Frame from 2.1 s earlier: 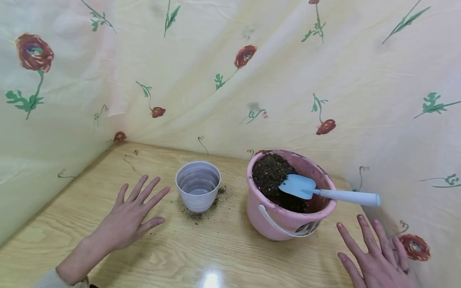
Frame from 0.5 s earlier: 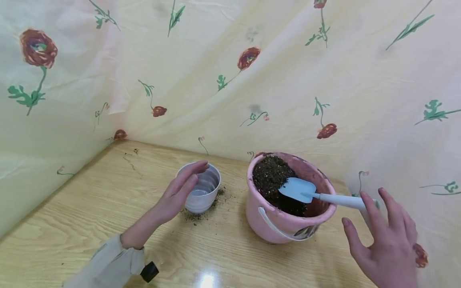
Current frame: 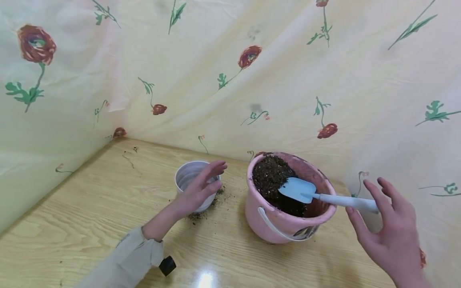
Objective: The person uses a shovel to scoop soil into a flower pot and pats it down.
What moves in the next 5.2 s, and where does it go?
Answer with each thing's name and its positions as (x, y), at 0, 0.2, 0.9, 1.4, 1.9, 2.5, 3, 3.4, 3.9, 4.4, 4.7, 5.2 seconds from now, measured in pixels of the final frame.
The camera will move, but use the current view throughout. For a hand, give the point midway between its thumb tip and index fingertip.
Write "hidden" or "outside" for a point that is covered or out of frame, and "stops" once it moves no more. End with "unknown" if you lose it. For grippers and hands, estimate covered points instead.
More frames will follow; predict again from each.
light blue garden shovel: (323, 197) (323, 197) (323, 197) (321, 197) (314, 199) (302, 194) (299, 193) (306, 190) (310, 191) (307, 190) (298, 188) (274, 186)
left hand: (231, 171) (240, 172) (263, 169) (272, 172) (274, 174) (274, 174) (274, 175) (272, 174) (272, 174) (268, 174) (258, 173) (233, 167)
right hand: (364, 195) (364, 193) (351, 195) (344, 200) (333, 202) (316, 199) (314, 198) (321, 195) (328, 198) (325, 200) (315, 198) (291, 194)

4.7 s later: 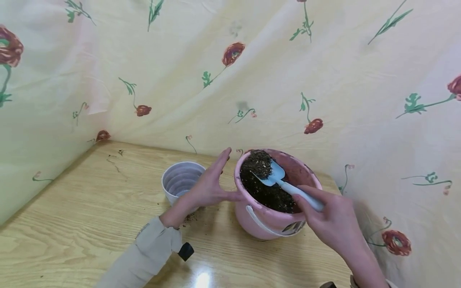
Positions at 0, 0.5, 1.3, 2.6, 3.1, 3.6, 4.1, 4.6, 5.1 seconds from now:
light blue garden shovel: (284, 185) (260, 183) (211, 181) (197, 181) (208, 174) (255, 177) (285, 190) (302, 200) (309, 199)
left hand: (245, 171) (219, 166) (185, 165) unknown
right hand: (302, 194) (277, 191) (227, 188) (214, 181) (227, 177) (271, 180) (304, 197) (322, 206) (327, 202)

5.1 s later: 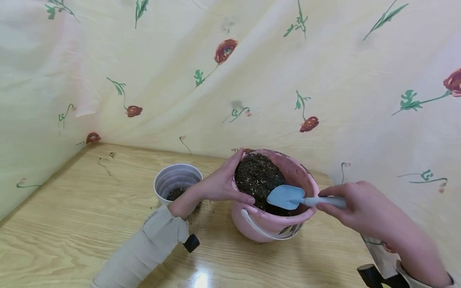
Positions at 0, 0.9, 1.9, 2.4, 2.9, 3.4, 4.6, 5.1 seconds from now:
light blue garden shovel: (305, 201) (280, 193) (281, 189) (276, 191) (284, 190) (290, 184) (283, 186) (276, 185)
left hand: (255, 172) (255, 171) (255, 171) (255, 172) (256, 172) (255, 172) (234, 175) (228, 174)
right hand: (323, 204) (296, 195) (297, 191) (294, 192) (305, 194) (313, 193) (303, 194) (296, 193)

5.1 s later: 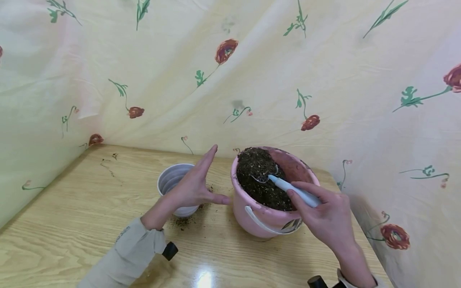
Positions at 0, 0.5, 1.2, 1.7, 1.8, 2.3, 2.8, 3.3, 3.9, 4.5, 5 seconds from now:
light blue garden shovel: (279, 182) (271, 182) (255, 182) (239, 183) (237, 184) (225, 186) (211, 183) (200, 183) (194, 187) stops
left hand: (231, 172) (225, 172) (214, 172) (204, 172) (203, 173) (195, 175) (188, 176) (183, 175) (182, 176) (180, 173) (173, 166)
right hand: (298, 190) (290, 190) (275, 191) (260, 192) (258, 193) (245, 193) (229, 192) (218, 191) (210, 191) stops

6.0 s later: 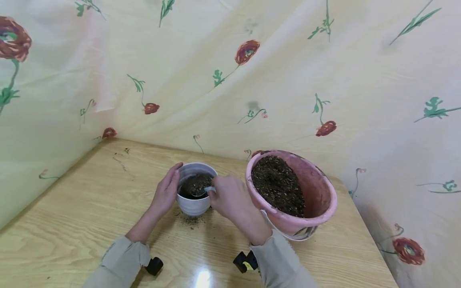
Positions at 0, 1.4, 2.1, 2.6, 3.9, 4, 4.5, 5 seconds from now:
light blue garden shovel: (208, 189) (210, 178) (218, 174) (258, 174) (300, 188) (301, 191) (301, 193) (311, 190)
left hand: (187, 166) (187, 166) (186, 165) (181, 161) (211, 164) (217, 163) (249, 169) (271, 174)
right hand: (220, 194) (230, 189) (237, 186) (277, 186) (322, 191) (323, 194) (325, 202) (337, 197)

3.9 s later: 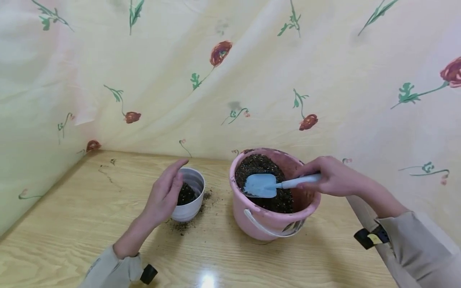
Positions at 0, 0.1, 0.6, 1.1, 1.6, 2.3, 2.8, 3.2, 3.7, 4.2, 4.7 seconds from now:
light blue garden shovel: (282, 185) (283, 188) (282, 190) (293, 186) (297, 177) (302, 175) (305, 173) (299, 174) (280, 181) (276, 187) (275, 187)
left hand: (191, 168) (197, 167) (229, 170) (252, 172) stops
right hand: (303, 186) (304, 189) (306, 196) (318, 190) (313, 179) (318, 176) (325, 174) (315, 175) (294, 182) (290, 186) (289, 185)

